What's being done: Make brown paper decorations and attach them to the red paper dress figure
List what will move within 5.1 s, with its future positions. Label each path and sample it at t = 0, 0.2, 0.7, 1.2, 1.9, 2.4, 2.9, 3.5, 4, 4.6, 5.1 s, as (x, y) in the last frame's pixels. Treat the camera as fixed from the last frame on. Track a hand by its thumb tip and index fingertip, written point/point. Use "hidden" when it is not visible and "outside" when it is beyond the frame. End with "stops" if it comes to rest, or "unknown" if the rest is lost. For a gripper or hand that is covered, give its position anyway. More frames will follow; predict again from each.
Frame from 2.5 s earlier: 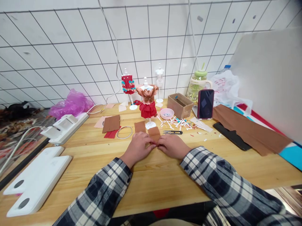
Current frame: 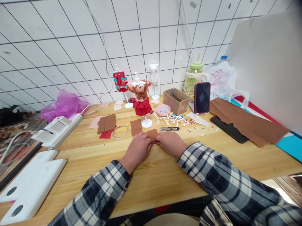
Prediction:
small brown paper piece: (152, 135) (152, 135) (152, 136) (153, 137) (154, 137) (154, 139) stops
right hand: (155, 142)/(158, 143) (155, 142)/(158, 144) (155, 142)/(158, 143) (156, 141)/(157, 143) (157, 141)/(156, 141) (156, 142)/(158, 142) (156, 142)/(158, 142) (157, 142)/(158, 143) (157, 142)/(157, 141) (156, 143)/(156, 140) (163, 131)/(162, 129)

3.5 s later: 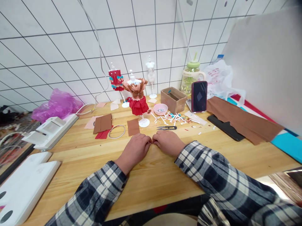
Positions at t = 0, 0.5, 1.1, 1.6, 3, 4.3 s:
black thread snips: (167, 128) (167, 128) (167, 128) (163, 127) (168, 122) (170, 120)
small brown paper piece: (151, 141) (151, 140) (150, 141) (151, 141) (146, 132) (149, 132)
left hand: (151, 143)/(151, 144) (152, 143)/(151, 141) (150, 142)/(152, 143) (148, 141)/(149, 143) (146, 135)/(145, 136) (148, 136)/(149, 137)
right hand: (154, 142)/(155, 142) (154, 142)/(154, 141) (153, 142)/(153, 140) (161, 131)/(160, 128) (165, 123)/(164, 123) (148, 134)/(150, 136)

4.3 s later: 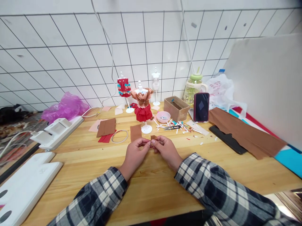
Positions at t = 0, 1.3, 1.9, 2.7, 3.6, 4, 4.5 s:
small brown paper piece: (152, 139) (150, 140) (154, 142) (153, 148) (157, 148) (158, 154) (154, 141)
left hand: (151, 143)/(151, 144) (147, 140)/(148, 140) (150, 143)/(150, 144) (152, 152)/(151, 154) (151, 148)/(153, 148) (153, 154)/(155, 155) (152, 144)/(151, 148)
right hand: (151, 141)/(153, 143) (155, 148)/(155, 147) (155, 148)/(155, 147) (157, 147)/(153, 147) (157, 143)/(163, 139) (158, 149)/(158, 148) (155, 149)/(153, 151)

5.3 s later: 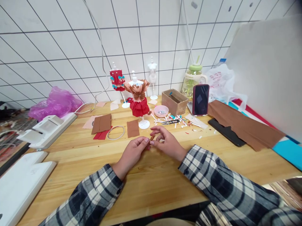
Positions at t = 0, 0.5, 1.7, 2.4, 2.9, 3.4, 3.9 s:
black thread snips: (170, 122) (170, 122) (170, 122) (170, 122) (170, 124) (169, 121) (149, 139)
small brown paper piece: (152, 139) (154, 138) (153, 141) (153, 141) (149, 140) (146, 139) (145, 137)
left hand: (150, 139)/(149, 148) (150, 141)/(148, 148) (149, 142)/(148, 149) (152, 146)/(153, 143) (149, 143)/(150, 142) (147, 140)/(147, 140) (146, 138)/(146, 138)
right hand: (151, 143)/(150, 132) (150, 144)/(150, 136) (152, 147)/(150, 135) (152, 143)/(150, 137) (170, 126)/(167, 120) (170, 123)/(168, 121) (151, 140)/(152, 144)

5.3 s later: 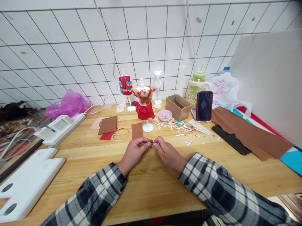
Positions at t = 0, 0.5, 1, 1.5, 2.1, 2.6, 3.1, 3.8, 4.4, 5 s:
black thread snips: (154, 144) (153, 145) (160, 154) (166, 135) (165, 141) (163, 141) (164, 142) (154, 142) stops
small brown paper piece: (151, 143) (151, 143) (151, 145) (155, 145) (154, 145) (154, 144) (154, 145) (147, 136) (153, 139) (153, 141)
left hand: (152, 143)/(151, 143) (152, 144)/(152, 145) (151, 146)/(153, 145) (147, 145)/(152, 144) (153, 146)/(151, 147) (154, 146)/(152, 148) (155, 148)/(154, 142) (147, 138)/(146, 139) (151, 142)/(150, 143) (152, 143)/(152, 143)
right hand: (154, 144)/(154, 146) (154, 145)/(155, 148) (154, 139)/(152, 155) (157, 141)/(158, 141) (156, 143)/(155, 139) (156, 145)/(154, 138) (156, 146)/(157, 144) (156, 143)/(157, 148) stops

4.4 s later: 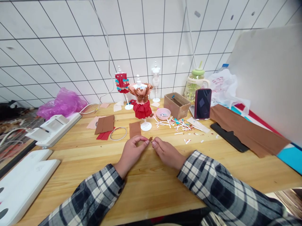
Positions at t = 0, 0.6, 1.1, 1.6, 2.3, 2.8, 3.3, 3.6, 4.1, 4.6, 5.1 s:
black thread snips: (152, 142) (152, 141) (153, 140) (168, 138) (176, 138) stops
small brown paper piece: (151, 139) (151, 140) (149, 141) (152, 143) (152, 145) (152, 145) (150, 144) (151, 140) (151, 140) (151, 142) (150, 143)
left hand: (149, 141)/(148, 142) (150, 143)/(150, 143) (150, 141)/(149, 141) (152, 144)/(150, 140) (153, 146)/(151, 140) (152, 144)/(150, 145) (151, 141)/(149, 143) (149, 140)/(147, 141) (149, 138)/(147, 142) (150, 141)/(148, 144) (150, 141)/(148, 144)
right hand: (152, 143)/(154, 148) (152, 142)/(155, 149) (154, 141)/(156, 146) (159, 136)/(159, 136) (153, 144)/(153, 144) (154, 143)/(154, 144) (152, 146)/(152, 144) (154, 142)/(155, 143) (154, 141)/(155, 142) (153, 141)/(155, 142) (151, 143)/(153, 143)

